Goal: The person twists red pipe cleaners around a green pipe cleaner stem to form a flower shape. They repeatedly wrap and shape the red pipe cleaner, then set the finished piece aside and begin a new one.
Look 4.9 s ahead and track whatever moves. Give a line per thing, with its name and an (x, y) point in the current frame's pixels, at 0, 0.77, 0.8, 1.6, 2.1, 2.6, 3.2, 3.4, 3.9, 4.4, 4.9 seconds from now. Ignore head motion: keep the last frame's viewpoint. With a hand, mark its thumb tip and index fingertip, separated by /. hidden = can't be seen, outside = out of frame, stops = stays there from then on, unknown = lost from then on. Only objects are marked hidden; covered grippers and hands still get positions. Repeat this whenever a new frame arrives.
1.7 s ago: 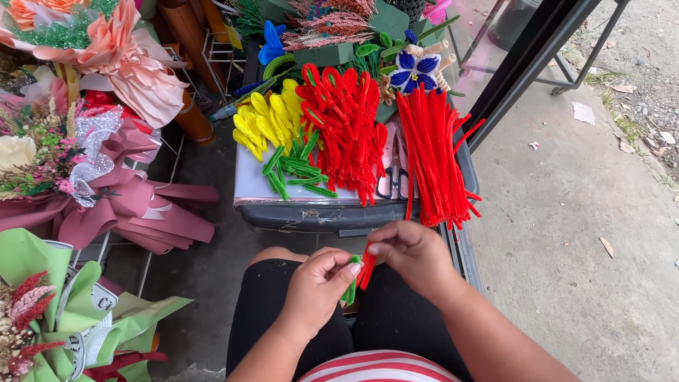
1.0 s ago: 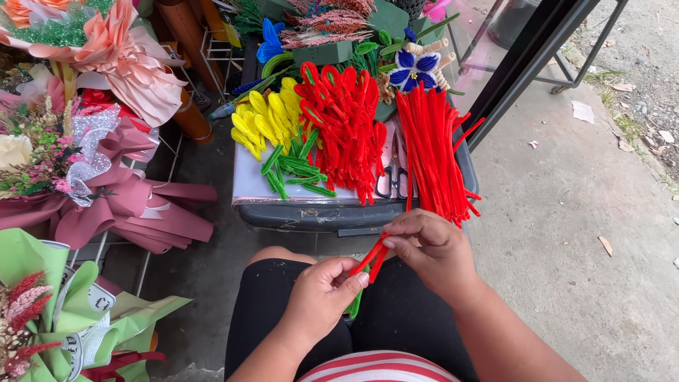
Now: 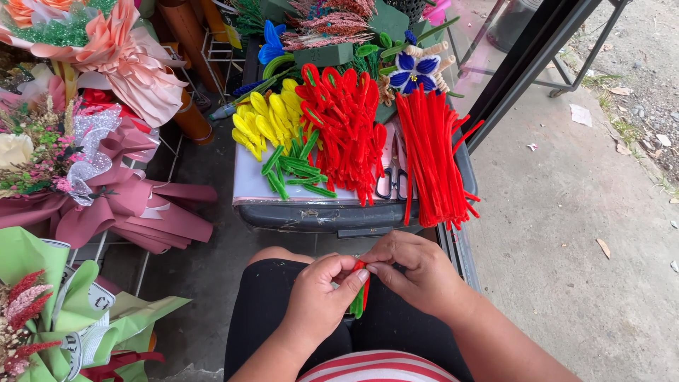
green and red pipe cleaner petal: (361, 289) (346, 260) (346, 260) (331, 265) (331, 266) (344, 272) (364, 293) stops
short folded red pipe cleaner: hidden hidden hidden (365, 196) (367, 202) (332, 239) (367, 261) (373, 265) (388, 247) (368, 277) (371, 285)
left hand: (366, 273)/(362, 272) (342, 246)/(348, 246) (342, 246)/(349, 244) (326, 247)/(339, 247) (324, 249)/(338, 250) (342, 250)/(350, 246) (371, 283)/(375, 285) (368, 281)/(377, 285) (373, 282)/(375, 282) (370, 279)/(371, 279) (369, 277)/(371, 281)
right hand: (371, 265)/(362, 260) (349, 270)/(338, 284) (350, 269)/(341, 284) (365, 214)/(370, 202) (369, 219)/(370, 213) (357, 293)/(349, 265) (369, 257)/(363, 244) (374, 254)/(369, 242) (400, 238)/(400, 225) (374, 262)/(364, 253) (373, 267)/(355, 260)

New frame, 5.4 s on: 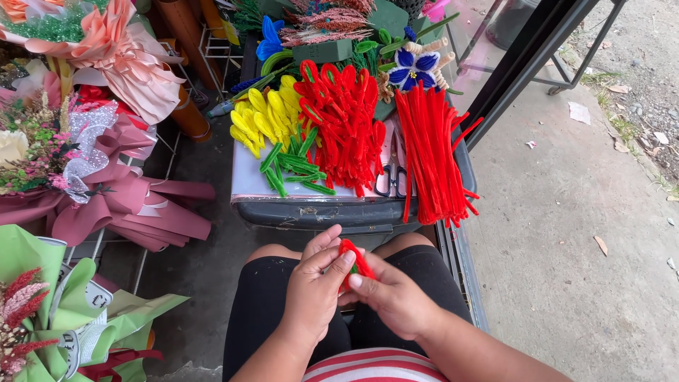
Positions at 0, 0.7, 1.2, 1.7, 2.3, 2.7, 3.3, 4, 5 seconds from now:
green and red pipe cleaner petal: (352, 265) (350, 266) (326, 263) (341, 274) (348, 278) (350, 279) (354, 281) (345, 272) (367, 286)
long red pipe cleaner: (410, 173) (410, 173) (410, 173) (400, 158) (491, 299) (438, 344) (416, 331) (397, 296) (394, 305)
left hand: (349, 255)/(355, 245) (349, 257)/(367, 266) (330, 257)/(345, 270) (342, 269)/(359, 283) (351, 272)/(365, 284) (355, 276)/(367, 281) (357, 281)/(367, 283) (350, 272)/(360, 271) (373, 291)/(380, 281)
right hand: (351, 278)/(334, 255) (342, 308)/(343, 302) (406, 215)/(400, 204) (408, 200)/(418, 196) (375, 274)/(384, 267) (366, 296)/(367, 288) (365, 294)/(362, 287) (370, 295)/(377, 285) (368, 300)/(352, 268)

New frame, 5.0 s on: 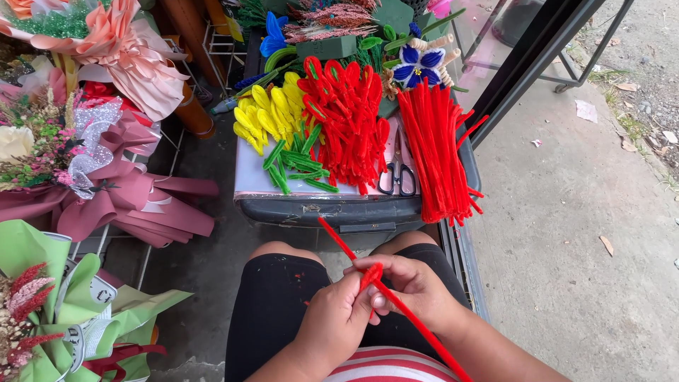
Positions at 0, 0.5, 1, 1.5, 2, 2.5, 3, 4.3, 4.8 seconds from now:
green and red pipe cleaner petal: (369, 283) (372, 287) (374, 287) (367, 309) (365, 319) (365, 277) (360, 329) (351, 275) (356, 267)
long red pipe cleaner: (397, 302) (398, 273) (391, 250) (379, 243) (383, 274) (365, 254) (411, 280) (341, 229) (339, 226)
left hand: (375, 288)/(383, 279) (379, 288)/(383, 300) (378, 290)/(390, 299) (370, 272)/(387, 289) (378, 285)/(390, 306) (364, 281)/(362, 300) (378, 295)/(385, 321) (346, 246)/(359, 240) (350, 242)/(362, 239)
right hand: (370, 298)/(354, 266) (380, 285)/(370, 251) (377, 260)/(378, 250) (384, 270)/(388, 237) (389, 282)/(370, 271) (377, 269)/(378, 263) (389, 293)/(368, 281) (349, 266)/(338, 280) (353, 266)/(340, 275)

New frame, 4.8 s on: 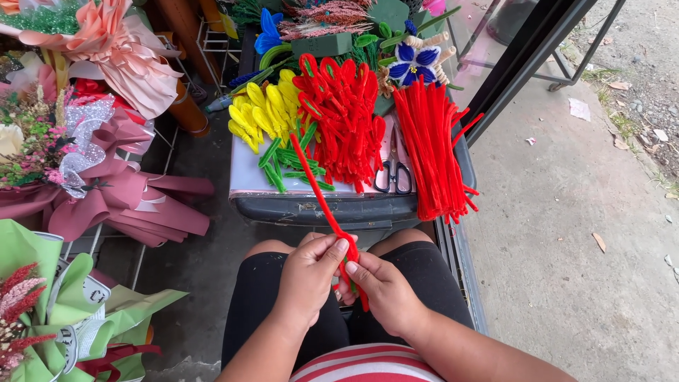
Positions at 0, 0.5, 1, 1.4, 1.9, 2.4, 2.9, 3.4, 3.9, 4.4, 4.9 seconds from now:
long red pipe cleaner: (334, 225) (339, 228) (338, 226) (339, 222) (340, 224) (338, 226) (338, 228) (346, 223) (349, 224) (347, 238) (361, 244)
left hand: (345, 240)/(357, 238) (347, 249)/(354, 248) (346, 248)/(351, 246) (349, 239)/(358, 236) (345, 249)/(355, 250) (346, 251)/(353, 257) (348, 256)/(350, 261) (353, 249)/(357, 258) (349, 255)/(353, 251) (334, 237)/(344, 228) (346, 255)/(348, 250)
right hand: (349, 264)/(335, 274) (352, 268)/(337, 274) (353, 268)/(342, 276) (344, 269)/(328, 263) (353, 264)/(338, 271) (352, 264)/(336, 271) (355, 269)/(343, 279) (351, 267)/(342, 279) (351, 271)/(337, 280) (356, 272)/(349, 285) (353, 270)/(349, 290)

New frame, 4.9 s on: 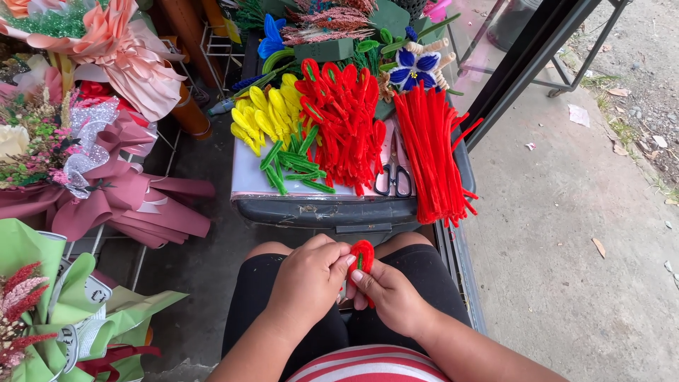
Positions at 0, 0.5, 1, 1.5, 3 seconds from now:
green and red pipe cleaner petal: (361, 263) (362, 257) (352, 251) (352, 252) (346, 245)
left hand: (347, 256)/(349, 252) (352, 253)/(357, 246) (343, 239)/(348, 242) (345, 236)/(356, 233) (367, 255)/(366, 256)
right hand: (354, 272)/(349, 291) (358, 270)/(350, 281) (359, 265)/(354, 283) (358, 269)/(353, 287) (363, 269)/(359, 282)

